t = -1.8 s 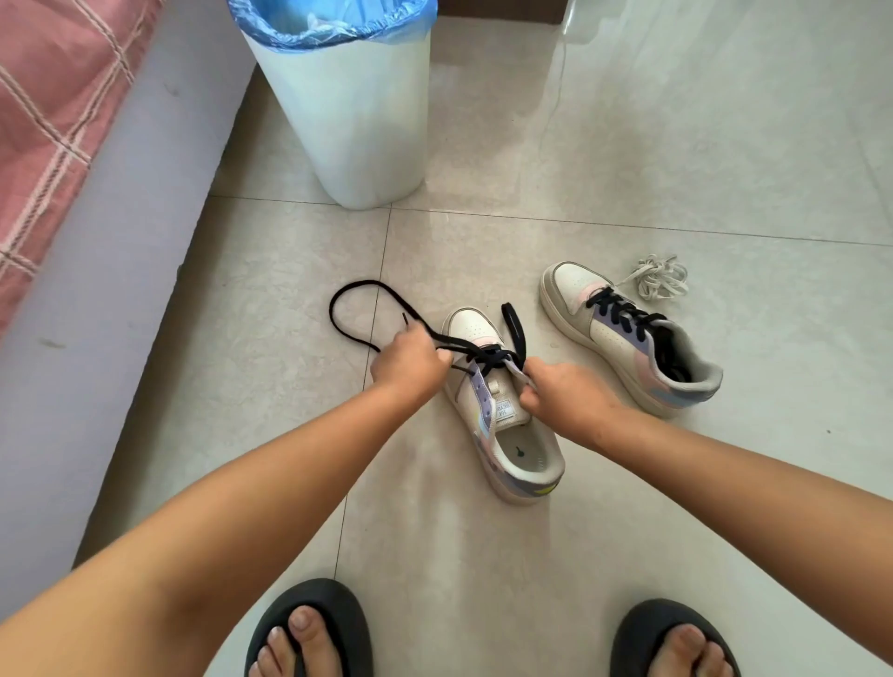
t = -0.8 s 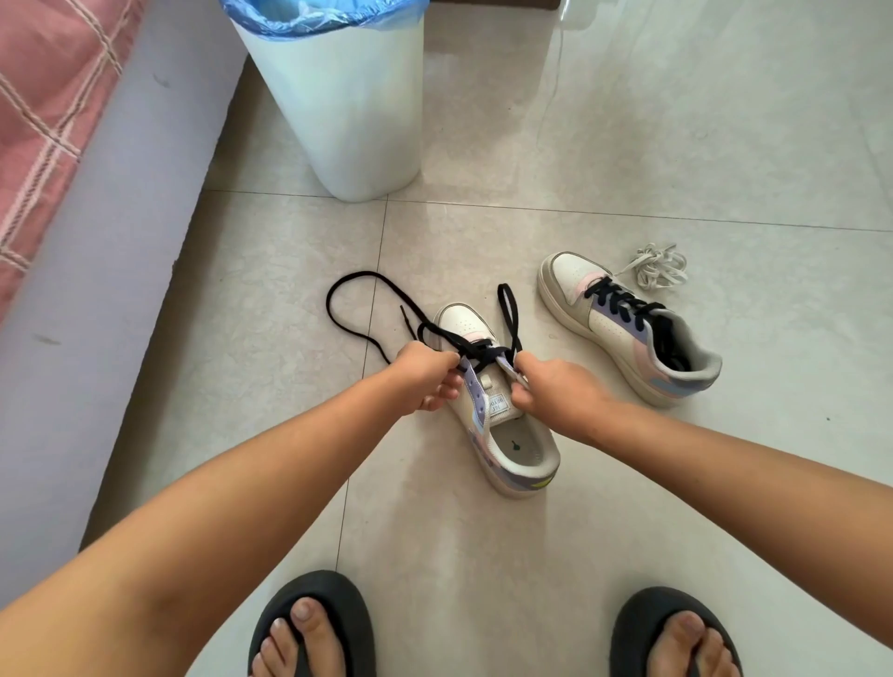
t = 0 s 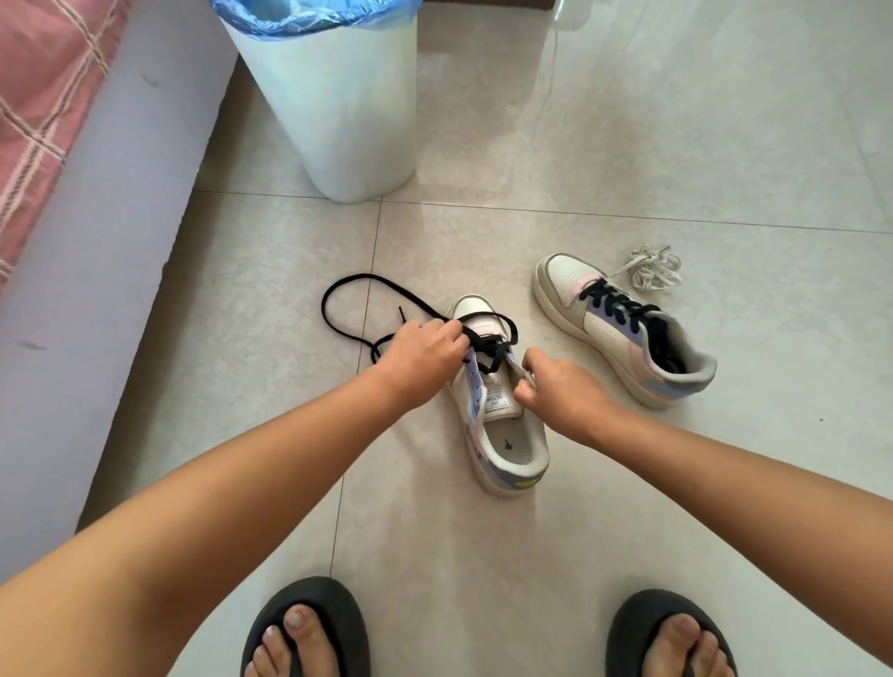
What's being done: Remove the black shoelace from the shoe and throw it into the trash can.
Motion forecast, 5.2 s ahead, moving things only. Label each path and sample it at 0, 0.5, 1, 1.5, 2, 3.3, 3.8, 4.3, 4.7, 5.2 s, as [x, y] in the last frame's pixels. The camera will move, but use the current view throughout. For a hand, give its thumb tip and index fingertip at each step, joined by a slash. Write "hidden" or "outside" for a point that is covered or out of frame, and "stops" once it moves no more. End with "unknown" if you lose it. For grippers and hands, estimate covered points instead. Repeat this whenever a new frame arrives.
white and purple sneaker: [497, 402] [501, 396] [500, 398] [485, 398] [472, 396] stops
black shoelace: [426, 309] [437, 316] [411, 343] [405, 343] [401, 342] [402, 342] [403, 343] [413, 345] [425, 341] [437, 338]
left hand: [415, 381]/[434, 370] [432, 349]/[428, 340] [345, 343]/[351, 337] [471, 402]/[450, 386] [456, 399]/[429, 384] [453, 397]/[430, 383] [447, 395]/[431, 380] [437, 401]/[431, 384] stops
right hand: [522, 380]/[530, 374] [527, 378]/[533, 372] [526, 376]/[533, 372] [492, 349]/[504, 352] [488, 341]/[499, 343] [496, 347]/[503, 345] [537, 342]/[523, 327] [521, 331]/[527, 323] [542, 296]/[543, 312] [568, 286]/[562, 307]

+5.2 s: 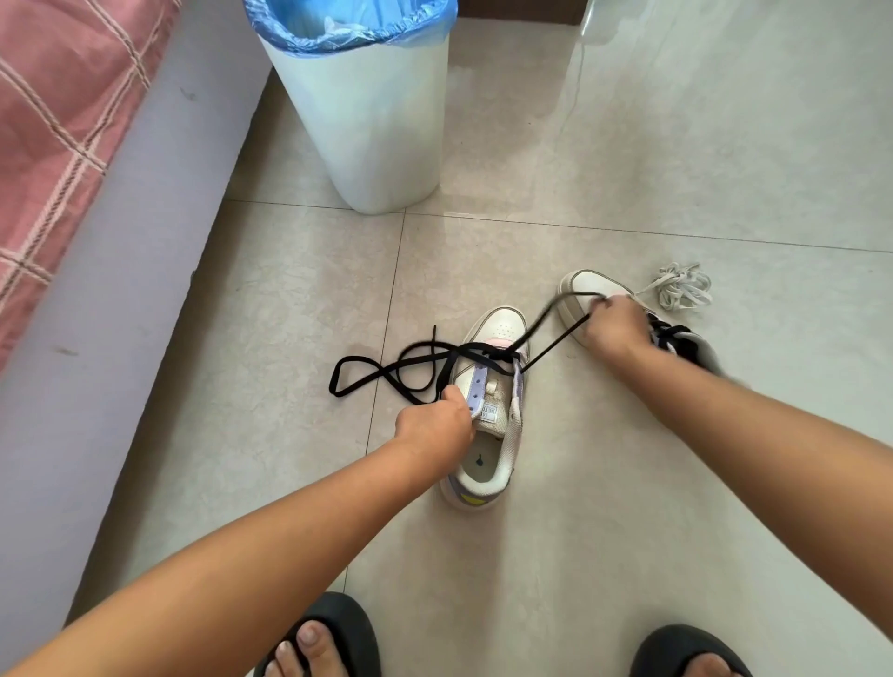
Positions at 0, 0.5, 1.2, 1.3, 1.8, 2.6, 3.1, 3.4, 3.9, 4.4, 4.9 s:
black shoelace: [458, 352] [458, 353] [484, 350] [486, 351] [475, 350] [477, 349] [477, 354] [479, 345] [479, 340] [492, 356] [489, 355]
left hand: [458, 416]/[449, 399] [454, 414]/[445, 397] [449, 414]/[436, 400] [448, 415]/[439, 401] [481, 395]/[449, 387] [469, 377]/[482, 391] [466, 375]/[478, 384] [443, 352]/[454, 342] [378, 434]/[372, 437] [480, 339]/[478, 331] [465, 329]/[465, 321]
right hand: [594, 303]/[587, 324] [566, 312]/[567, 326] [643, 251]/[629, 264] [662, 234]/[646, 245] [489, 388]/[504, 382] [508, 361]/[488, 347] [497, 378]/[483, 383] [512, 364]/[523, 352] [658, 306]/[658, 321] [499, 403]/[524, 399] [515, 402]/[522, 403]

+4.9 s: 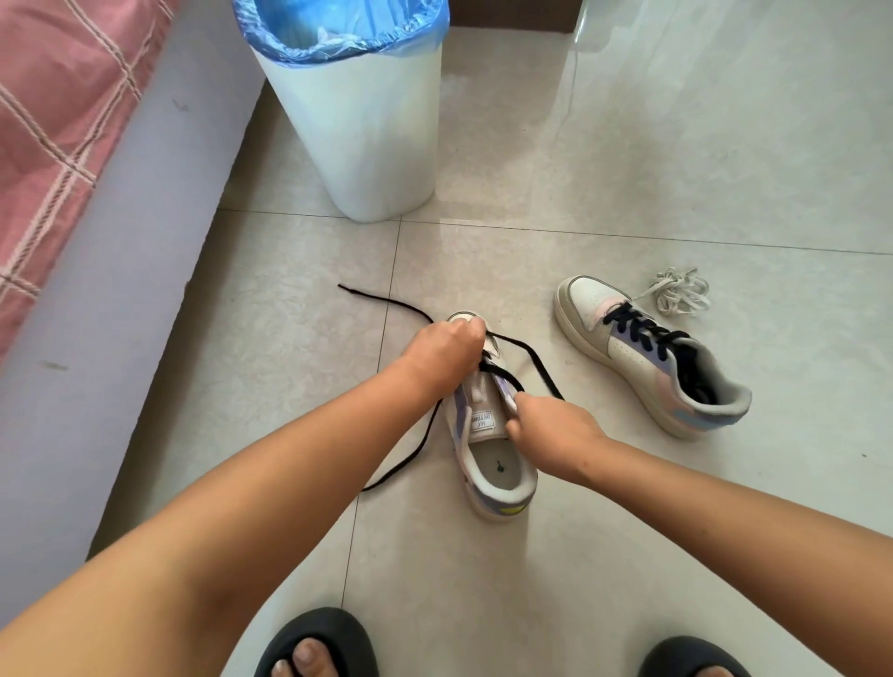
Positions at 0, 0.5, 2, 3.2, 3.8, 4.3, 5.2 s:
white and purple sneaker: [486, 422] [536, 436] [534, 438] [558, 436] [550, 427] [555, 421] [580, 420]
black shoelace: [487, 363] [436, 363] [446, 402] [438, 369] [431, 385] [402, 319] [390, 338]
left hand: [462, 337]/[462, 329] [288, 305]/[281, 291] [472, 354]/[474, 346] [405, 316]/[409, 300] [479, 343]/[474, 325] [446, 354]/[436, 352] [405, 343]/[396, 332]
right hand: [514, 411]/[521, 411] [569, 419]/[577, 419] [534, 396]/[538, 386] [562, 393]/[568, 397] [550, 382]/[557, 379] [563, 380]/[572, 379] [589, 378]/[605, 384]

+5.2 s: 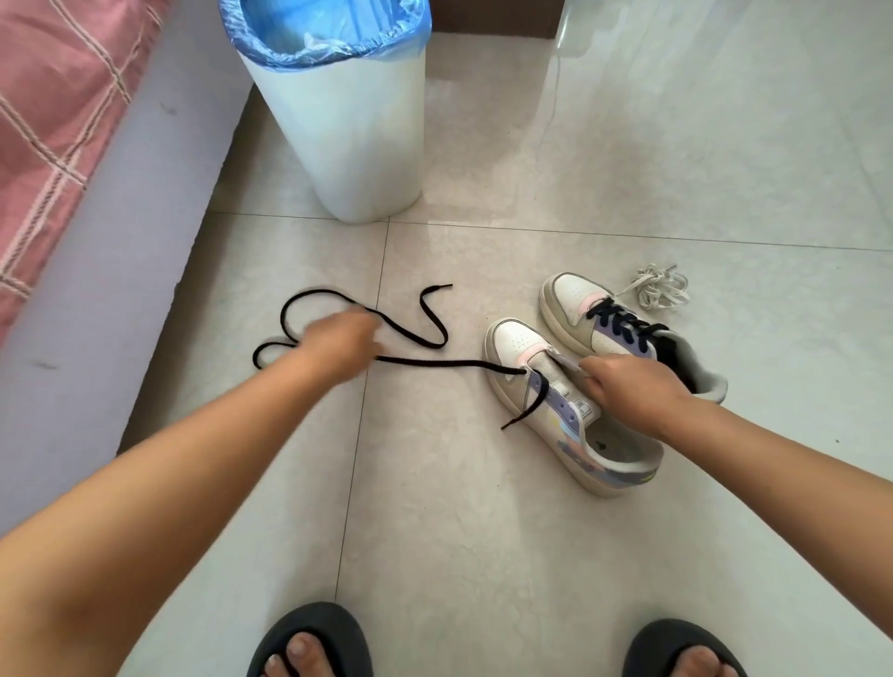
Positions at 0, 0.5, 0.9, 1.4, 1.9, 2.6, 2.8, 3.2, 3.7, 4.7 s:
white and purple sneaker: [565, 410] [542, 411] [545, 406] [493, 425] [485, 367] stops
black shoelace: [380, 335] [354, 345] [368, 336] [384, 339] [419, 298] [429, 199] [444, 243] [419, 200] outside hidden
left hand: [394, 340]/[385, 330] [441, 351]/[444, 347] [356, 334]/[341, 315] [366, 353]/[379, 331] [419, 228]/[412, 209] [478, 269]/[474, 220] [437, 240]/[447, 234] [421, 205]/[438, 176] [315, 63]/[277, 75] [506, 329]/[478, 309]
right hand: [574, 371]/[589, 377] [554, 374]/[571, 382] [561, 372]/[577, 384] [511, 411]/[522, 404] [376, 312]/[374, 306] [447, 117]/[426, 137] [458, 134]/[434, 137] [413, 153]/[384, 172] [375, 16]/[386, 8] [672, 346]/[659, 326]

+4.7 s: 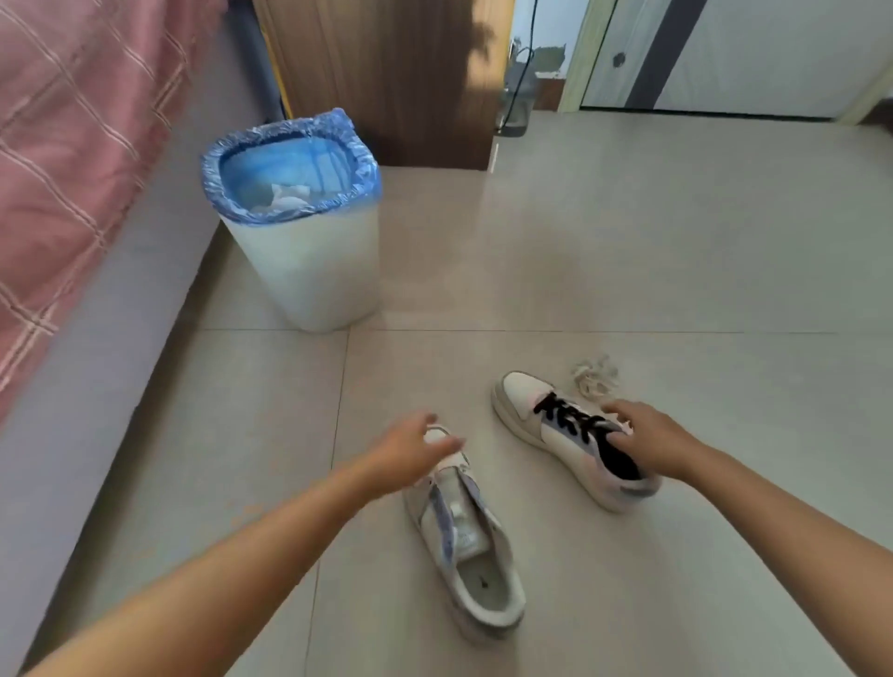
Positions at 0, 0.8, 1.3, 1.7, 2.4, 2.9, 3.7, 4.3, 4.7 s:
white and purple sneaker: [575, 440] [512, 480] [508, 484] [493, 486] [493, 486] [493, 486] [493, 486] [498, 476] [509, 474]
black shoelace: [572, 417] [514, 442] [503, 442] [490, 459] [477, 462] [486, 459] [498, 454] [510, 449] [506, 433]
left hand: [459, 434]/[434, 412] [503, 493]/[501, 481] [503, 485]/[502, 480] [495, 457]/[495, 471] [456, 430]/[449, 424] [477, 496]/[471, 481] [465, 470]/[467, 473] [490, 384]/[498, 393] [371, 191]/[381, 189]
right hand: [609, 436]/[597, 416] [516, 488]/[526, 461] [520, 511]/[511, 465] [508, 485]/[504, 473] [491, 470]/[504, 464] [495, 457]/[502, 456] [681, 358]/[675, 355] [496, 485]/[516, 422] [528, 497]/[524, 448]

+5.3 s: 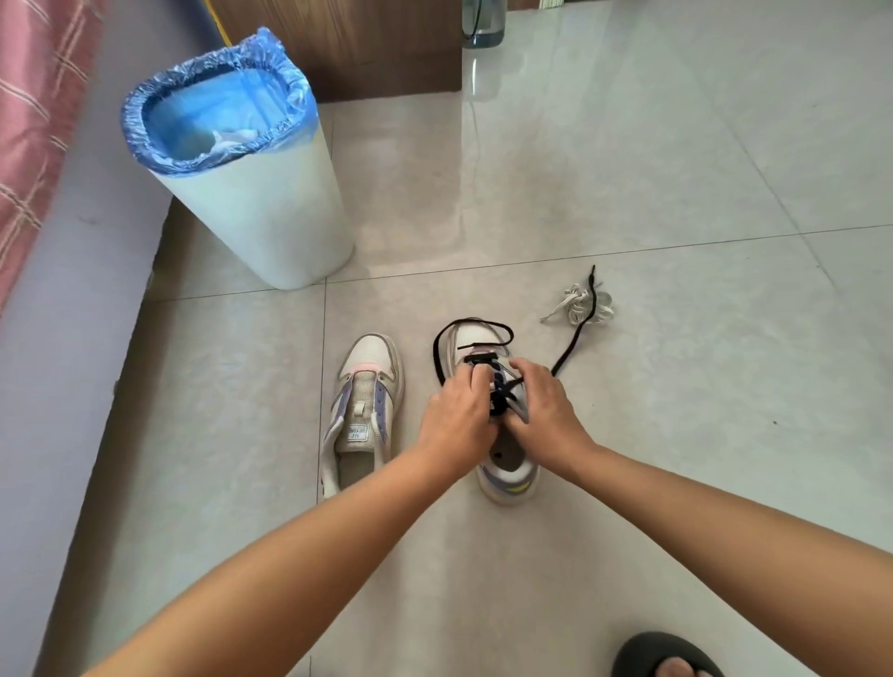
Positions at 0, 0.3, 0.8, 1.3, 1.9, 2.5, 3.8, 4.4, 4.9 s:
white and purple sneaker: [498, 412] [494, 406] [498, 410] [498, 410] [495, 405] [520, 350] [540, 437] [548, 433] [553, 428]
black shoelace: [495, 377] [494, 374] [493, 372] [495, 370] [496, 372] [518, 329] [532, 405] [533, 404] [538, 399]
left hand: [489, 418]/[489, 376] [485, 399]/[470, 356] [433, 393]/[422, 384] [381, 354]/[384, 354] [482, 413]/[469, 391] [448, 364]/[419, 301] [498, 412]/[488, 413] [499, 402]/[481, 423] [461, 387]/[442, 401]
right hand: [507, 410]/[507, 363] [514, 392]/[512, 350] [554, 371]/[554, 351] [649, 384]/[664, 363] [503, 415]/[516, 366] [560, 384]/[594, 364] [563, 445]/[573, 436] [572, 439]/[581, 429] [583, 431]/[590, 424]

